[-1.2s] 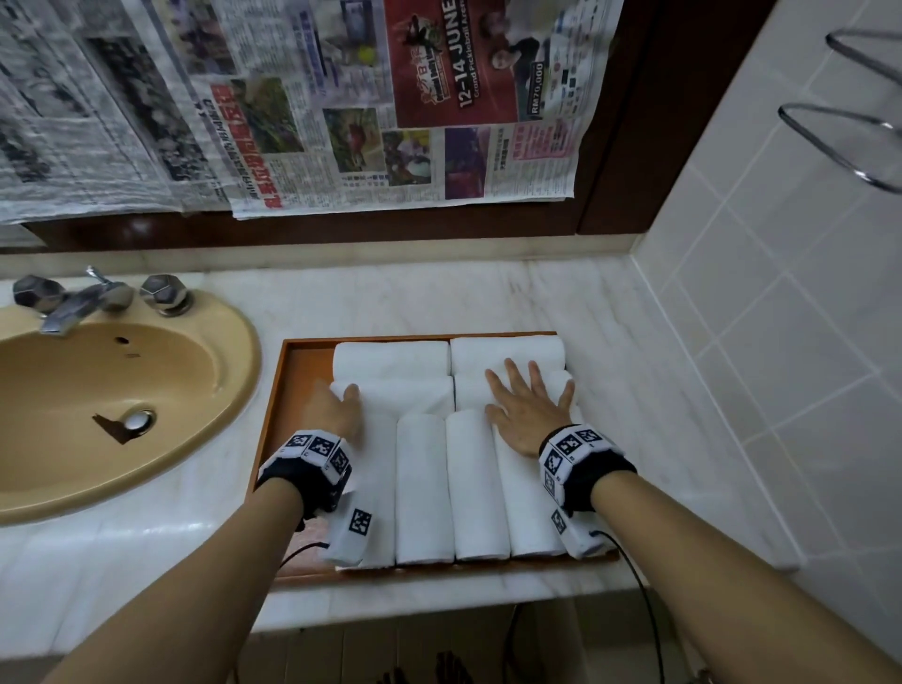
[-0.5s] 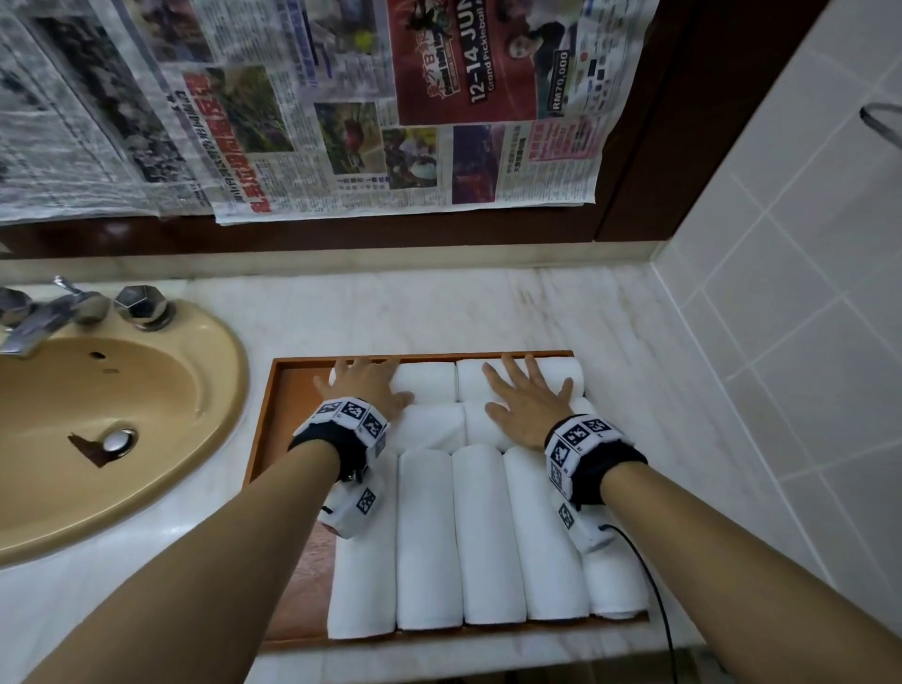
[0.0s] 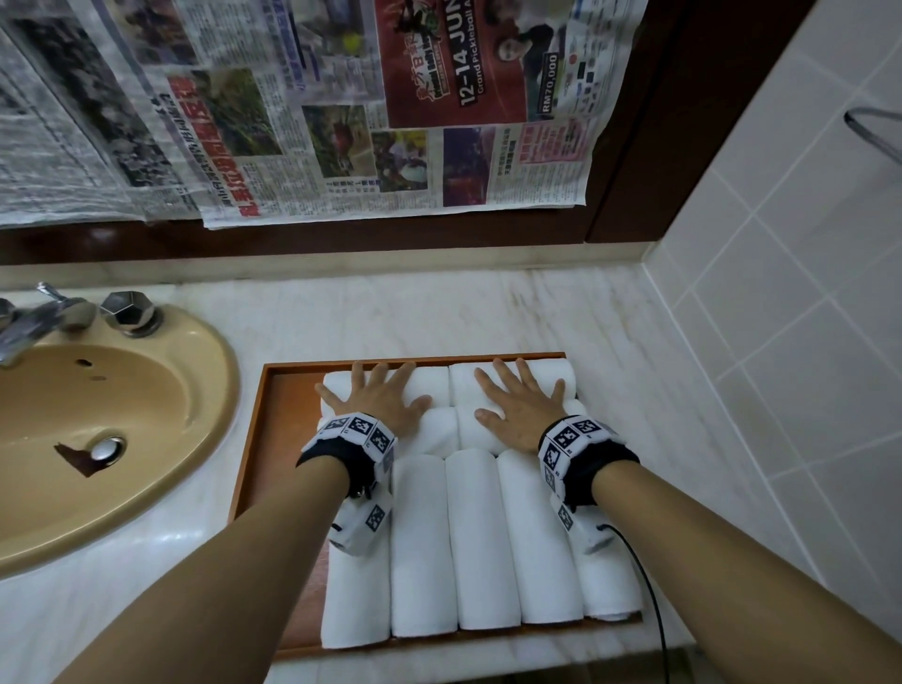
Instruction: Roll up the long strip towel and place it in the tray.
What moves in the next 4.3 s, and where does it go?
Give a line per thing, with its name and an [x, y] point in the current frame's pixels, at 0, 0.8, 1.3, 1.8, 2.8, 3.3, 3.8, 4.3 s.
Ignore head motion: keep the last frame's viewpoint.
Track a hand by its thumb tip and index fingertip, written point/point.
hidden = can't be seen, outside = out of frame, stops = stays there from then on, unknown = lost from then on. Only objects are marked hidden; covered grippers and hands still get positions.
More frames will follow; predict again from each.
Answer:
wooden tray of rolled white towels: [424, 487] [414, 495] [419, 496] [431, 498] [537, 469] [617, 418] [620, 399] [610, 379]
left hand: [432, 396]/[412, 363] [283, 463]/[246, 487] [297, 404]/[273, 376] [280, 445]/[258, 474] [417, 471]/[405, 485] [512, 466]/[509, 453] [516, 457]/[504, 422] [510, 432]/[506, 409]
right hand: [479, 411]/[478, 374] [573, 455]/[625, 444] [569, 544]/[546, 558] [569, 489]/[561, 500] [631, 409]/[627, 422] [649, 455]/[657, 399] [656, 430]/[660, 378] [645, 406]/[649, 357]

